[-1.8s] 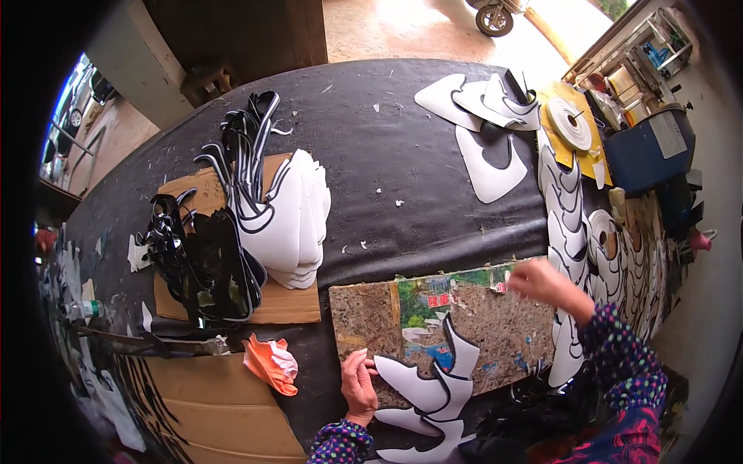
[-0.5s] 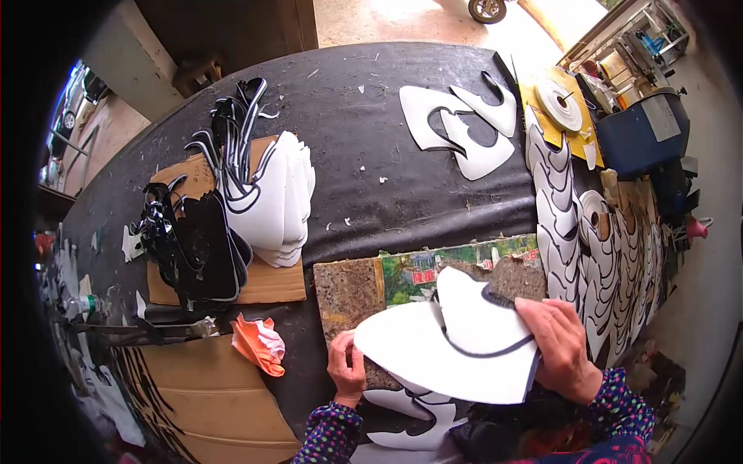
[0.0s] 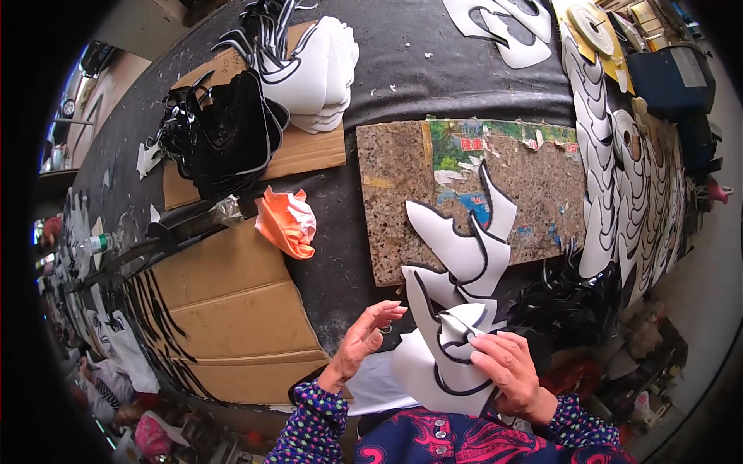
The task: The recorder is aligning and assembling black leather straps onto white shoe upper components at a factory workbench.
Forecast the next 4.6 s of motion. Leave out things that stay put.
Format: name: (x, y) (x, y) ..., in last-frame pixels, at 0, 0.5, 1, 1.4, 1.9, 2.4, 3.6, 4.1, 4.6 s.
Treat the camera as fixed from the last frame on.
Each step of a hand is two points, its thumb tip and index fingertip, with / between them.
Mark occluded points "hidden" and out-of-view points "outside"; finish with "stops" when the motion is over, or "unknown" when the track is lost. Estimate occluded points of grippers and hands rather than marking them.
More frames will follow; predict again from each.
white shoe upper with glossy black reverse side: (447, 348) (415, 344) (444, 349) (450, 457) (414, 395) (410, 397) (398, 365) (398, 359) (392, 361)
white shoe upper with black trim: (435, 377) (401, 371) (426, 361) (465, 365) (453, 351) stops
curved glossy black leather strap: hidden (308, 367) (308, 367) (308, 367) (308, 367) (293, 370) (331, 376) stops
left hand: (383, 332)/(396, 301) (394, 357)/(383, 318) (416, 359)/(401, 329) (480, 368)/(477, 345) (333, 389)/(332, 386) (318, 366)/(316, 359) (364, 387)/(368, 382) stops
right hand: (488, 369)/(472, 351) (470, 323)/(466, 311) (468, 332)/(463, 314) (478, 436)/(485, 439) (413, 405)/(405, 399) (393, 403)/(392, 397) (399, 384)/(388, 381) stops

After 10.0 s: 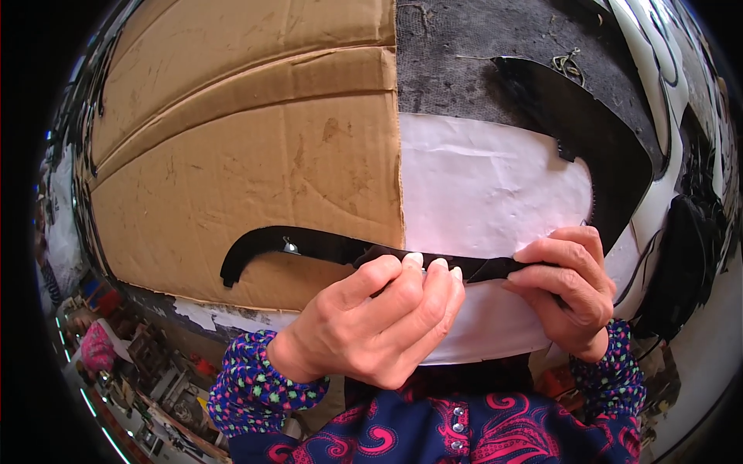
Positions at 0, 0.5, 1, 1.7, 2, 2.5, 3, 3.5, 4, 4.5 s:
white shoe upper with glossy black reverse side: (608, 150) (612, 152) (631, 156) (616, 165) stops
curved glossy black leather strap: (349, 251) (354, 261) (351, 257) (352, 278) stops
left hand: (431, 290)/(447, 280) (430, 299)/(445, 281) (430, 292)/(448, 276) (439, 304)/(453, 286) (439, 300)/(455, 287) (438, 301)/(454, 286) (437, 301)/(453, 286) (435, 297)/(452, 285) (435, 296)/(451, 284) (436, 302)/(453, 287)
right hand: (510, 284)/(517, 272) (508, 279)/(519, 270) (551, 276)/(575, 262) (508, 287)/(518, 266) stops

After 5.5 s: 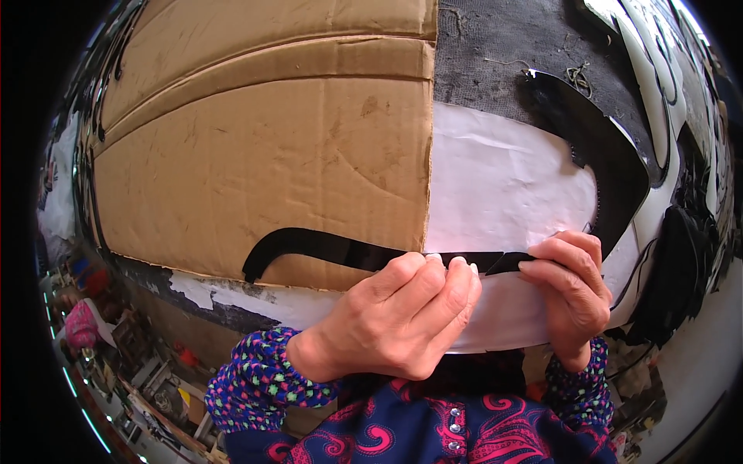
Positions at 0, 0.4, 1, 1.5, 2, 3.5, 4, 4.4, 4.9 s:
white shoe upper with glossy black reverse side: (616, 165) (619, 163) (621, 166) (620, 170) (621, 171) (621, 174) (623, 179) (620, 187) (629, 189)
curved glossy black leather strap: (367, 256) (365, 257) (367, 257) (368, 258) (368, 259) (367, 251) (372, 247) (374, 236) (363, 237)
left hand: (449, 291)/(466, 275) (447, 287)/(465, 273) (448, 288)/(460, 271) (437, 295)/(467, 275) (433, 304)/(467, 274) (433, 300)/(482, 264) (450, 276)/(481, 235) (429, 277)/(469, 231) (374, 334)/(399, 322)
right hand: (525, 288)/(529, 258) (522, 282)/(526, 258) (517, 276)/(524, 255) (515, 271)/(526, 254) (514, 270)/(525, 254) (517, 267)/(519, 253) (512, 262)/(522, 251) (503, 256)/(513, 249) (510, 253)/(516, 251)

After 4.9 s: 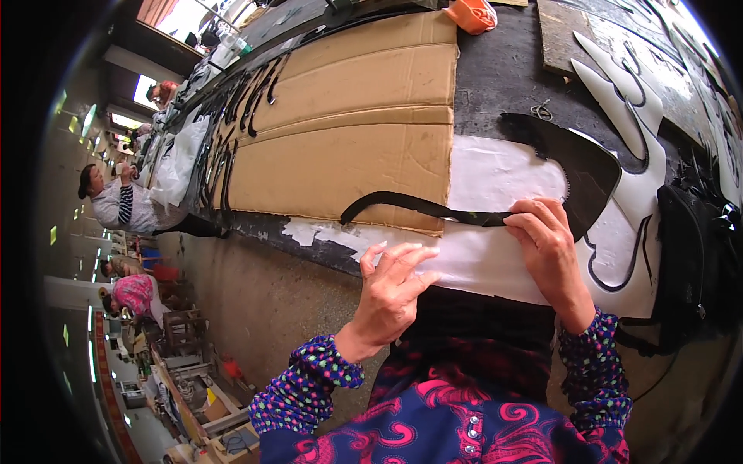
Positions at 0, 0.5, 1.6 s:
curved glossy black leather strap: (418, 205) (414, 208) (454, 212)
left hand: (415, 280)/(434, 273) (453, 264)/(469, 249) (511, 247)/(499, 192)
right hand: (512, 231)/(513, 223) (522, 224)/(523, 215) (521, 228)/(531, 204)

